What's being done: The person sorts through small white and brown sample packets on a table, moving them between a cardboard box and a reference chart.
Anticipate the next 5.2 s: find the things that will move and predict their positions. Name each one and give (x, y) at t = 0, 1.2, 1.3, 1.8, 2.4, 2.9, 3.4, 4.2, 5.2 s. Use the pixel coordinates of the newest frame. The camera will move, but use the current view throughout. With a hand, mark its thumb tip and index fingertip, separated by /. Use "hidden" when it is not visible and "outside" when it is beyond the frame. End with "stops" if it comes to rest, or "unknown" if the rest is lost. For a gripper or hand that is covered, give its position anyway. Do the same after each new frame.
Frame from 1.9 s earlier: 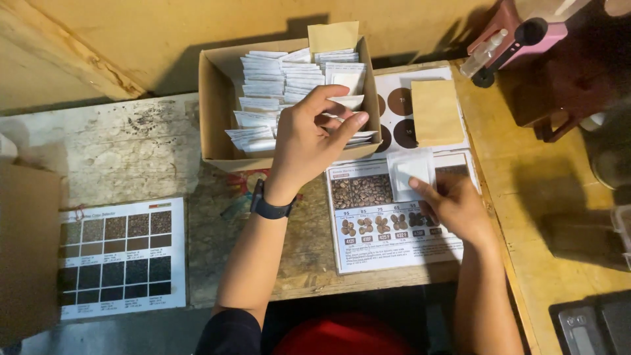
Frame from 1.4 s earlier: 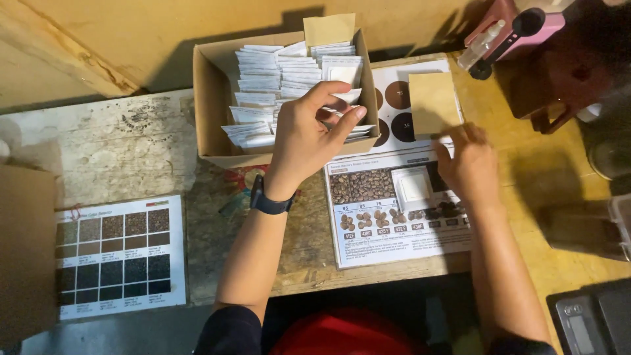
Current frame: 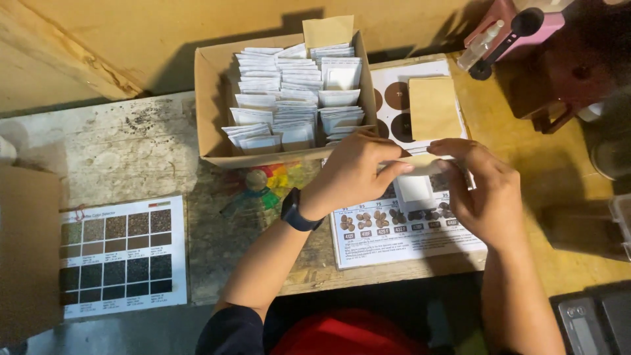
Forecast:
white drip coffee sachet: (415, 189) (415, 189) (415, 189) (415, 189) (415, 189) (416, 183) (439, 189) (441, 197) (422, 195)
brown kraft paper pouch: (418, 165) (410, 171) (410, 172) (411, 166) (405, 146) (402, 149) (391, 167) (390, 177) (390, 189)
left hand: (412, 164)/(379, 175) (411, 163)/(413, 160) (412, 161)/(415, 158) (413, 169)/(424, 149) (401, 152)/(403, 141) (397, 145)/(401, 144) (387, 176)/(388, 163) (389, 185)/(367, 182) (394, 187)/(401, 180)
right hand: (448, 163)/(436, 151) (417, 171)/(423, 166) (422, 170)/(424, 169) (421, 170)/(431, 167) (429, 170)/(441, 167) (421, 203)/(424, 182) (472, 187)/(444, 173) (445, 204)/(455, 193) (422, 208)/(418, 184)

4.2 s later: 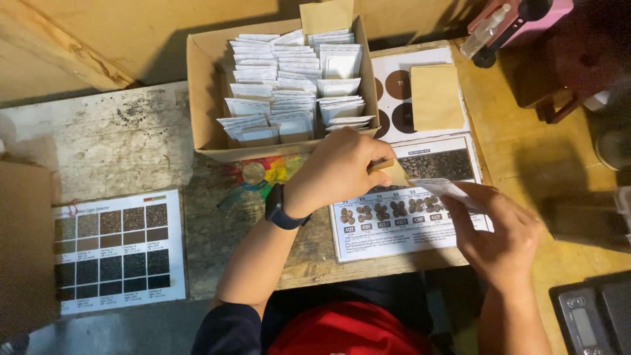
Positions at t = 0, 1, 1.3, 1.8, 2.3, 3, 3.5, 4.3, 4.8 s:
white drip coffee sachet: (448, 193) (427, 192) (422, 194) (419, 198) (416, 202) stops
brown kraft paper pouch: (391, 172) (391, 183) (393, 187) (395, 194) (391, 194) (390, 193) (386, 197) (384, 199) (382, 203)
left hand: (390, 179)/(368, 177) (395, 181)/(402, 174) (396, 181)/(402, 176) (401, 182)/(383, 192) (396, 180)/(404, 179) (391, 180)/(399, 177) (395, 180)/(405, 177) (401, 181)/(408, 181) (395, 187)/(404, 184)
right hand: (447, 199)/(458, 187) (423, 203)/(420, 178) (420, 203)/(418, 182) (420, 195)/(418, 182) (416, 184)/(414, 183) (412, 188)/(413, 189) (412, 187)/(411, 187) (411, 185)/(405, 177) (412, 192)/(411, 184)

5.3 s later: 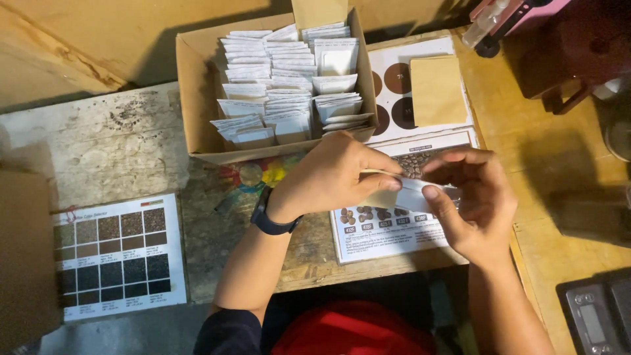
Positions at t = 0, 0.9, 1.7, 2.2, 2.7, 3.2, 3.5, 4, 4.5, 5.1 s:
white drip coffee sachet: (417, 195) (423, 190) (448, 191) (457, 206) (416, 193) (422, 206) (421, 216) (436, 214) (438, 214) (432, 212)
brown kraft paper pouch: (382, 195) (387, 191) (410, 178) (418, 149) (376, 143) (386, 143) (396, 150) stops
left hand: (397, 184)/(408, 180) (403, 182)/(412, 171) (424, 182)/(435, 157) (416, 150)/(453, 138) (409, 169)/(422, 113) (419, 189)/(439, 151) (428, 205)/(439, 226) (422, 191)/(447, 112) (413, 170)/(439, 104) (436, 194)/(450, 123)
right hand: (427, 185)/(447, 160) (414, 191)/(417, 186) (412, 185)/(425, 174) (451, 173)/(468, 168) (430, 217)/(461, 190) (427, 215)/(414, 204) (429, 209)/(421, 199) (438, 211)/(431, 188) (437, 216)/(433, 208) (432, 206)/(432, 195)

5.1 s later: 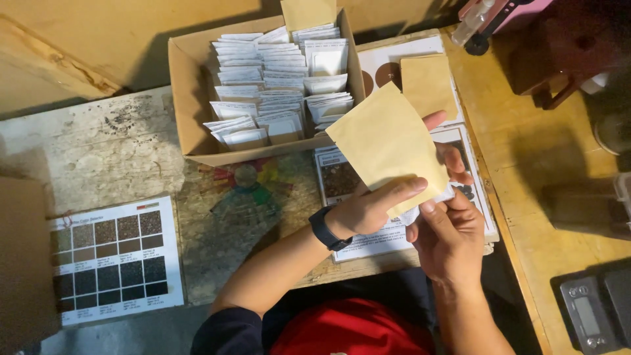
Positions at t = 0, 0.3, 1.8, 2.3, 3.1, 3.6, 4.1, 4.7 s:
white drip coffee sachet: (424, 206) (434, 201) (385, 199) (386, 195) hidden hidden hidden hidden
brown kraft paper pouch: (388, 148) (388, 149) (366, 148) (367, 144) (369, 147) (369, 143) (381, 151) (384, 148)
left hand: (426, 188)/(439, 118) (436, 195)/(449, 141) (369, 146)/(405, 134) (380, 157)/(399, 131) (388, 166)/(392, 121) (389, 165)/(402, 123) (399, 171)/(409, 130) (395, 172)/(423, 116)
right hand: (424, 200)/(424, 190) (431, 196)/(430, 195) (401, 194)/(394, 193) (400, 189)/(397, 184) (401, 176)/(393, 190) (401, 176)/(390, 189) (409, 175)/(408, 198) (420, 187)/(413, 186)

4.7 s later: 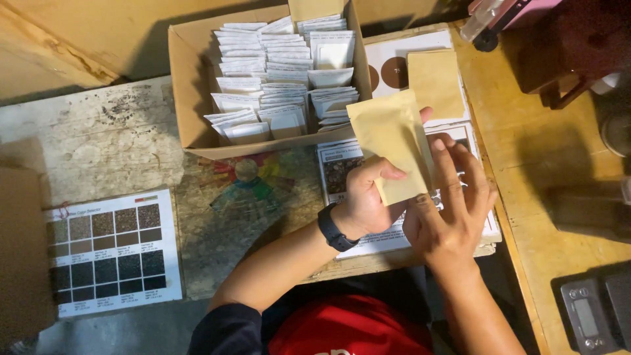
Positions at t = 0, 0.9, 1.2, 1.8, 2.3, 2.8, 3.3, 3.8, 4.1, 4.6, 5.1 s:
brown kraft paper pouch: (390, 147) (443, 157) (440, 161) (447, 147) (451, 138) (455, 118) (400, 11) outside outside (312, 4) (305, 4)
left hand: (401, 172)/(431, 115) (443, 176)/(437, 150) (432, 170)/(415, 155) (423, 182)/(413, 171) (422, 184)/(428, 153) (417, 171)/(385, 160) (308, 56)/(308, 23) (318, 50)/(310, 35) (324, 58)/(309, 38) (305, 51)/(300, 52) (293, 42)/(299, 40)
right hand: (427, 188)/(419, 187) (478, 176)/(469, 169) (450, 176)/(452, 175) (446, 172)/(441, 182) (449, 173)/(446, 176) (477, 138)/(478, 131) (432, 24)/(433, 21) outside outside (343, 20)/(328, 12) outside

